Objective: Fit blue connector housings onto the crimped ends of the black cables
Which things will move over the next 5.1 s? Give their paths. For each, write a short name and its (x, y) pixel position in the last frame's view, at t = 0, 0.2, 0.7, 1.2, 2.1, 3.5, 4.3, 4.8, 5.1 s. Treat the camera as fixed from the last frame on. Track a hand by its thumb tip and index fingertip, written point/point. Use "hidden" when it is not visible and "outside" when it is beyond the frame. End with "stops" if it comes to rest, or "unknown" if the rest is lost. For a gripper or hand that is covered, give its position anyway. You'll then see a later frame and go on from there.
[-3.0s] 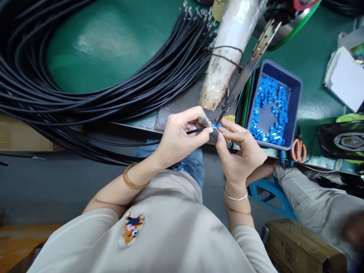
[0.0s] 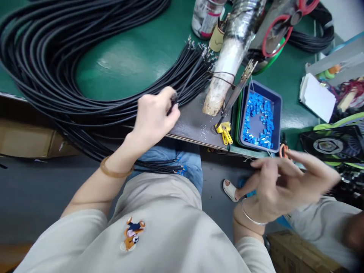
black cable: (172, 102) (167, 122) (200, 139) (197, 139) hidden (201, 145) (199, 146) stops
small blue connector: hidden hidden hidden (255, 137) (257, 140) (217, 137) stops
thin silver solder wire: (257, 121) (256, 114) (255, 104) (250, 110) (241, 121) (226, 120) stops
left hand: (176, 108)/(177, 107) (174, 132)/(173, 125) (211, 143)/(217, 140) (210, 139)/(207, 139) (230, 167)/(225, 169) (216, 146)/(216, 146) (220, 145)/(205, 154) (214, 145)/(209, 149) (213, 147)/(213, 148)
right hand: (260, 163)/(256, 163) (257, 137)/(260, 139) (248, 128)/(253, 131) (259, 131)/(263, 139) (267, 145)/(268, 148) (219, 142)/(218, 142) (215, 143)/(215, 142) stops

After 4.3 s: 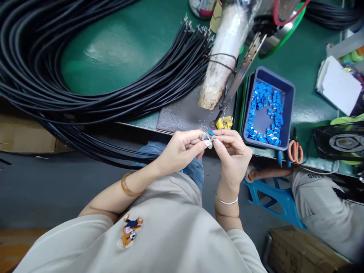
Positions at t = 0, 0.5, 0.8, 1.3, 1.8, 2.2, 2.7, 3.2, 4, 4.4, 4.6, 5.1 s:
black cable: (195, 144) (193, 145) (195, 145) (191, 142) (191, 139) (195, 133) (195, 138) (195, 134) (198, 126) stops
small blue connector: (211, 133) (210, 133) (212, 133) (217, 133) (215, 136) (216, 131) (216, 132) (217, 130) (216, 125) stops
thin silver solder wire: (224, 114) (223, 115) (224, 115) (221, 123) (218, 131) (216, 137) (220, 138) (219, 138) (218, 133) stops
left hand: (218, 144)/(201, 153) (211, 143)/(207, 147) (210, 145)/(211, 146) (208, 140)/(201, 150) (207, 140)/(194, 144) (208, 133)/(194, 141) (206, 135)/(196, 142) (208, 135)/(199, 141) (210, 128)/(201, 133) (210, 126)/(203, 132) (211, 125)/(202, 132) (208, 128)/(199, 135)
right hand: (213, 140)/(212, 139) (212, 140)/(212, 139) (214, 141)/(213, 140) (220, 142)/(218, 139) (219, 146)/(220, 145) (217, 144)/(218, 145) (220, 144)/(223, 145) (218, 145)/(221, 146) (218, 140)/(218, 143) stops

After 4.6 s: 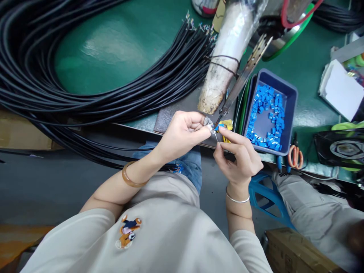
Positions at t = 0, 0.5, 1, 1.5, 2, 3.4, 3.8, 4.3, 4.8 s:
black cable: (196, 128) (196, 130) (196, 131) (197, 132) (196, 132) (194, 135) (197, 134) (193, 138) (192, 149)
small blue connector: (217, 128) (216, 130) (217, 130) (217, 133) (218, 131) (213, 135) (217, 132) (213, 136) (219, 145)
thin silver solder wire: (216, 136) (216, 138) (216, 137) (217, 137) (216, 135) (234, 114) (235, 112) (235, 114) (230, 118)
left hand: (210, 130)/(201, 137) (207, 132)/(197, 139) (208, 132)/(198, 138) (207, 135)/(198, 140) (207, 133)/(200, 137) (204, 137)/(196, 141) (206, 132)/(198, 139) (205, 137)/(200, 144) (207, 149)/(203, 154)
right hand: (217, 143)/(217, 149) (216, 145)/(217, 150) (217, 143)/(217, 146) (217, 144)/(218, 146) (216, 143)/(216, 143) (214, 143)/(214, 147) (216, 141)/(217, 143) (214, 144)/(215, 147) (221, 139)/(224, 143)

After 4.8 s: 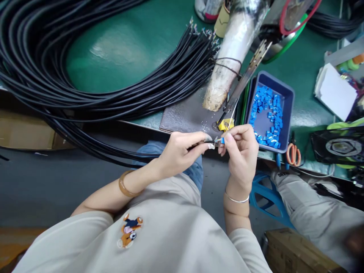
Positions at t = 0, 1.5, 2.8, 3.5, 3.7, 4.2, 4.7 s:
black cable: (197, 145) (198, 143) (199, 133) stops
small blue connector: (222, 140) (218, 139) (219, 129) stops
thin silver solder wire: (233, 115) (241, 112) (242, 105) stops
left hand: (212, 145)/(207, 150) (212, 143)/(209, 148) (212, 131)/(206, 137) stops
right hand: (225, 135)/(227, 139) (230, 138)/(231, 140) (218, 138)/(220, 136) (216, 138)/(217, 141) (217, 138)/(218, 141) (216, 136)/(217, 136) (216, 136)/(217, 137)

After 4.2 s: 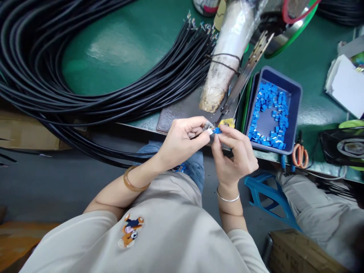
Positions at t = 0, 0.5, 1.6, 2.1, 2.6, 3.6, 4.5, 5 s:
black cable: (197, 134) (196, 135) (192, 142) (191, 149) (193, 146) (191, 144) (194, 135) (197, 129)
small blue connector: (217, 130) (215, 132) (216, 139) (219, 145) (220, 148) (216, 143) (215, 133) (217, 129)
thin silver solder wire: (241, 105) (241, 104) (237, 119) (240, 117) (240, 118) (241, 124) (238, 109) (239, 106)
left hand: (209, 134)/(205, 140) (207, 134)/(204, 140) (212, 149)/(200, 156) (208, 153)/(199, 161) (209, 151)/(210, 153) (205, 144)/(200, 156) (210, 137)/(206, 139) (212, 134)/(207, 133)
right hand: (215, 138)/(215, 139) (215, 138)/(215, 139) (211, 148)/(215, 144) (227, 144)/(227, 139) (223, 149)/(221, 152) (249, 156)/(251, 151) (213, 144)/(214, 144) (216, 139)/(217, 140)

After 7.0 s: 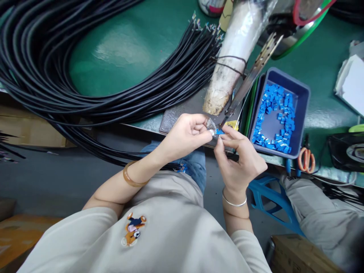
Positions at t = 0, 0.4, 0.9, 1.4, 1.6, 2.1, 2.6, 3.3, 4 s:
black cable: (200, 130) (200, 137) (201, 155) (197, 149) (195, 147) (196, 143) (201, 132) (203, 128) (201, 133)
small blue connector: (219, 132) (222, 140) (225, 147) (223, 145) (219, 144) (218, 141) (222, 133) (223, 131) (220, 136)
thin silver solder wire: (241, 111) (239, 116) (249, 122) (243, 123) (250, 129) (243, 114) (249, 106) (245, 106) (244, 109)
left hand: (212, 137)/(205, 137) (216, 141)/(210, 146) (213, 152)/(213, 156) (212, 153)/(208, 156) (214, 151)/(209, 153) (217, 144)/(204, 151) (217, 134)/(210, 140) (219, 131)/(211, 138) (212, 138)/(206, 143)
right hand: (219, 140)/(220, 144) (227, 143)/(228, 145) (219, 153)/(219, 150) (222, 152)/(222, 154) (260, 163)/(260, 156) (218, 148)/(220, 149) (222, 143)/(222, 147) stops

